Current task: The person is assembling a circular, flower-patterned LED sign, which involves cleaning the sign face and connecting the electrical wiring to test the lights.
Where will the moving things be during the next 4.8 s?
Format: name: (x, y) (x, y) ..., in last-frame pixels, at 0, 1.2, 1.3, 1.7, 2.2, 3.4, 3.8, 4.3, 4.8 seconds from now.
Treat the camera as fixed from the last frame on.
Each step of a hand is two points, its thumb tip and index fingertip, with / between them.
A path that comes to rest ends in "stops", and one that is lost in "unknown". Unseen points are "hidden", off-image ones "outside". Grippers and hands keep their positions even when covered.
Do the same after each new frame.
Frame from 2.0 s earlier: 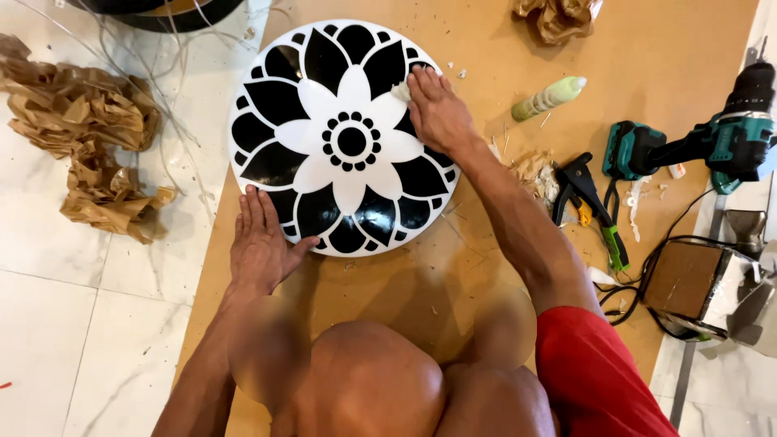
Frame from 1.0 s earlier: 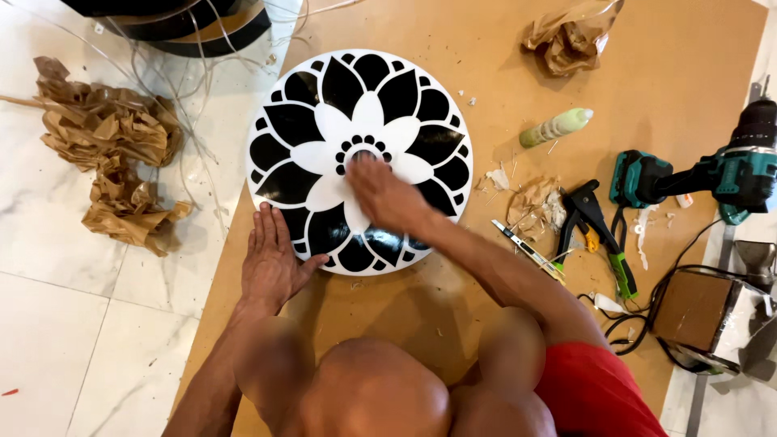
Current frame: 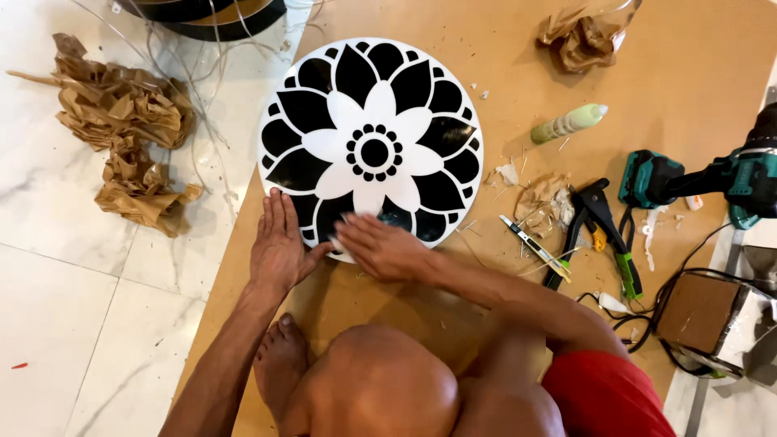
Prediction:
small white wiping tissue: (339, 244) (427, 219) (432, 203) (378, 269) (454, 141) hidden (442, 118) (404, 268) (429, 136)
right hand: (353, 255)/(335, 235) (429, 232)/(431, 208) (429, 219)/(437, 194) (384, 279)/(381, 255) (457, 152)/(462, 128) (450, 244)/(435, 233) (463, 123)/(443, 113) (417, 270)/(397, 261) (447, 144)/(431, 129)

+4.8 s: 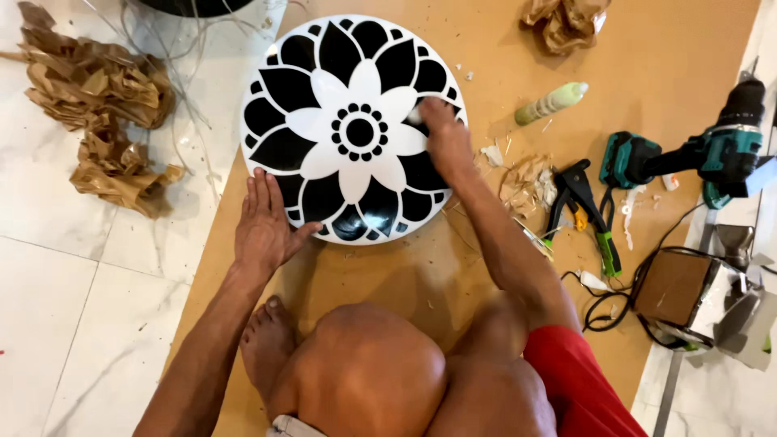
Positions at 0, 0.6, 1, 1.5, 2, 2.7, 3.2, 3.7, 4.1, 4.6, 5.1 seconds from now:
small white wiping tissue: (415, 115) (376, 107) (339, 103) (296, 98) (315, 256) (341, 118) (358, 32) (365, 154) (370, 259) (417, 92) (391, 194)
left hand: (324, 227)/(270, 177) (323, 224)/(270, 175) (322, 229)/(272, 175) (251, 216)/(249, 204) (213, 220)/(260, 198) (204, 225)/(257, 198) (205, 223)/(255, 200) (206, 223)/(257, 198) (225, 208)/(258, 195) (282, 217)/(261, 200) (282, 216)/(262, 199)
right hand: (433, 123)/(417, 108) (393, 116)/(379, 100) (342, 203)/(319, 196) (314, 99)/(291, 89) (321, 234)/(303, 240) (293, 220)/(270, 218) (366, 41)/(354, 20) (255, 179)/(238, 163) (376, 231)/(361, 232) (430, 94)/(413, 91) (413, 189)/(393, 185)

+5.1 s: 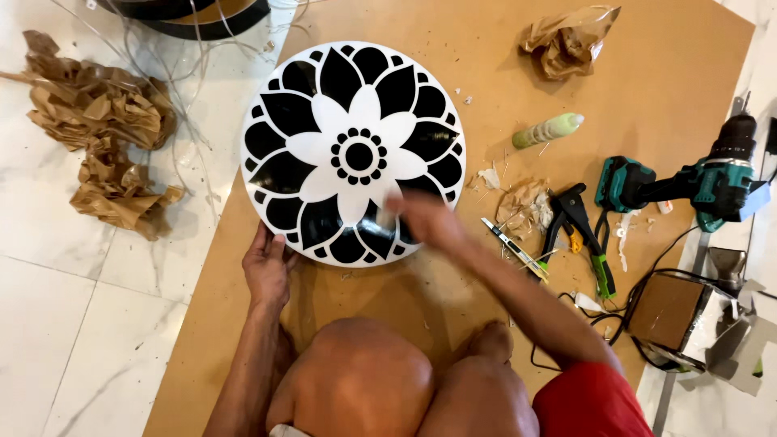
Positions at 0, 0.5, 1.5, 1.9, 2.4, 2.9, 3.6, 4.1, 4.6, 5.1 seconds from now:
small white wiping tissue: (387, 215) hidden hidden (444, 153) (378, 320) (379, 299) (380, 273) (480, 207) stops
thin pale lead wire: hidden hidden hidden (474, 273) (474, 273) (474, 273) (474, 273) (474, 273) (468, 257) (464, 229)
left hand: (280, 235)/(260, 217) (280, 235)/(261, 216) (282, 235)/(264, 215) (282, 233)/(265, 214) (280, 234)/(264, 215) (279, 235)/(263, 216) (279, 234)/(263, 219) (270, 237)/(280, 250) (468, 266)/(458, 237) (471, 237)/(478, 240)
right hand: (409, 210)/(390, 207) (360, 216)/(341, 207) (445, 248)/(429, 239) (458, 154)/(443, 147) (402, 314)/(379, 305) (382, 304)/(362, 295) (404, 281)/(392, 269) (530, 253)/(526, 243) (501, 258)/(512, 255) (506, 232)/(494, 223)

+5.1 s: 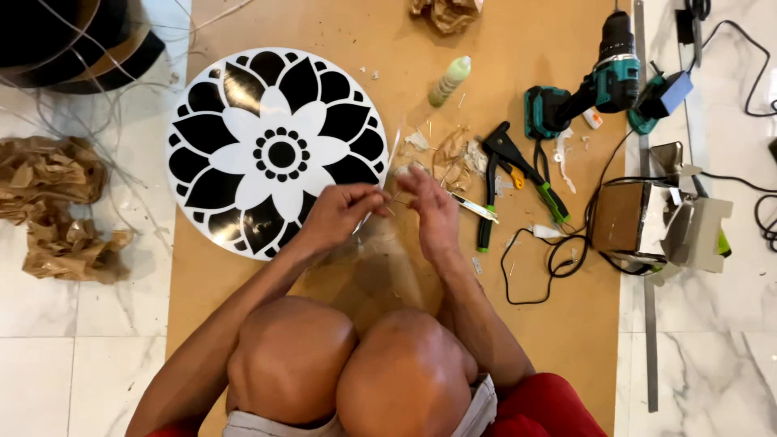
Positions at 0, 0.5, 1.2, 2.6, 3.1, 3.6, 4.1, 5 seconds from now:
thin pale lead wire: (384, 194) (365, 191) (359, 214) (338, 248) (354, 271) (377, 267) (383, 270) (363, 277)
black power adapter cable: (566, 254) (566, 254) (566, 254) (566, 254) (566, 254) (566, 254) (567, 252) (542, 301)
small white glue bottle: (546, 232) (546, 232) (546, 232) (546, 232) (546, 232) (546, 232) (546, 232) (537, 251)
left hand: (381, 198)/(390, 199) (361, 200)/(367, 174) (357, 213)/(365, 200) (333, 219)/(338, 218) (339, 219)/(345, 219) (341, 207)/(342, 201) (349, 214)/(351, 208) (336, 230)/(340, 229)
right hand: (415, 184)/(404, 180) (360, 213)/(366, 196) (367, 202)/(367, 190) (355, 217)/(350, 222) (439, 201)/(430, 211) (526, 260)/(529, 258) (541, 269)/(556, 271) (427, 226)/(427, 215)

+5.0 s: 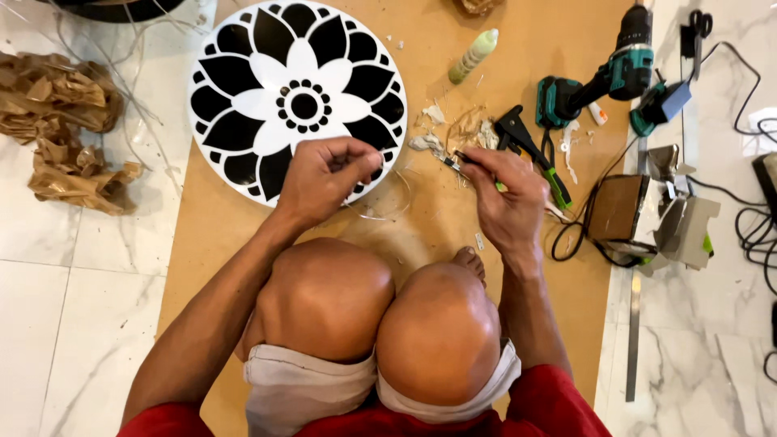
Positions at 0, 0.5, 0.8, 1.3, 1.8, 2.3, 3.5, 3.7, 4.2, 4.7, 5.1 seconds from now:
thin pale lead wire: (388, 216) (371, 208) (350, 200) (354, 201) (356, 204) (360, 202) (381, 228) stops
black power adapter cable: (571, 228) (516, 157) (468, 96) (469, 90) (478, 96) (492, 98) (477, 164) (475, 185) (488, 199) (499, 180) (507, 160)
small white glue bottle: (554, 209) (538, 179) (540, 173) stops
left hand: (374, 159)/(378, 160) (359, 165)/(364, 167) (342, 167)/(348, 168) (346, 165)/(351, 169) (349, 167)/(353, 171) (353, 162)/(360, 163) (372, 213)/(375, 206) (372, 208)/(376, 202) (371, 212)/(375, 205) stops
right hand: (460, 166)/(463, 153) (392, 145)/(387, 134) (379, 140)/(370, 133) (381, 141)/(374, 135) (377, 152)/(369, 145) (372, 173)/(367, 151) (375, 205)/(375, 203) stops

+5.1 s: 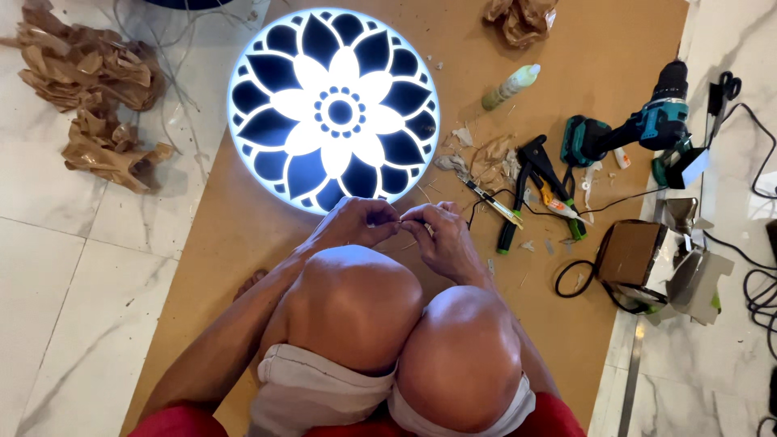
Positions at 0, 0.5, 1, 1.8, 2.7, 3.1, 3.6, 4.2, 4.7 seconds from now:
thin pale lead wire: (406, 245) (403, 243) (400, 238) (400, 237) (397, 236) (396, 236) (395, 232) (395, 237) (399, 237)
black power adapter cable: (584, 212) (580, 209) (562, 208) (564, 206) (566, 208) (557, 216) (550, 216) (567, 209) (585, 201)
left hand: (396, 230)/(402, 226) (396, 226)/(400, 222) (394, 220)/(396, 214) (392, 215)/(397, 213) (391, 219)/(393, 212) (387, 222)/(389, 215) (386, 218)/(389, 213) (386, 218)/(390, 212) (393, 218)/(395, 214)
right hand: (402, 223)/(402, 220) (401, 221)/(402, 218) (399, 213)/(399, 211) (398, 210)/(399, 209) (396, 211)/(395, 210) (394, 212)/(392, 212) (390, 211)/(389, 211) (393, 211)/(392, 210) (397, 212)/(397, 210)

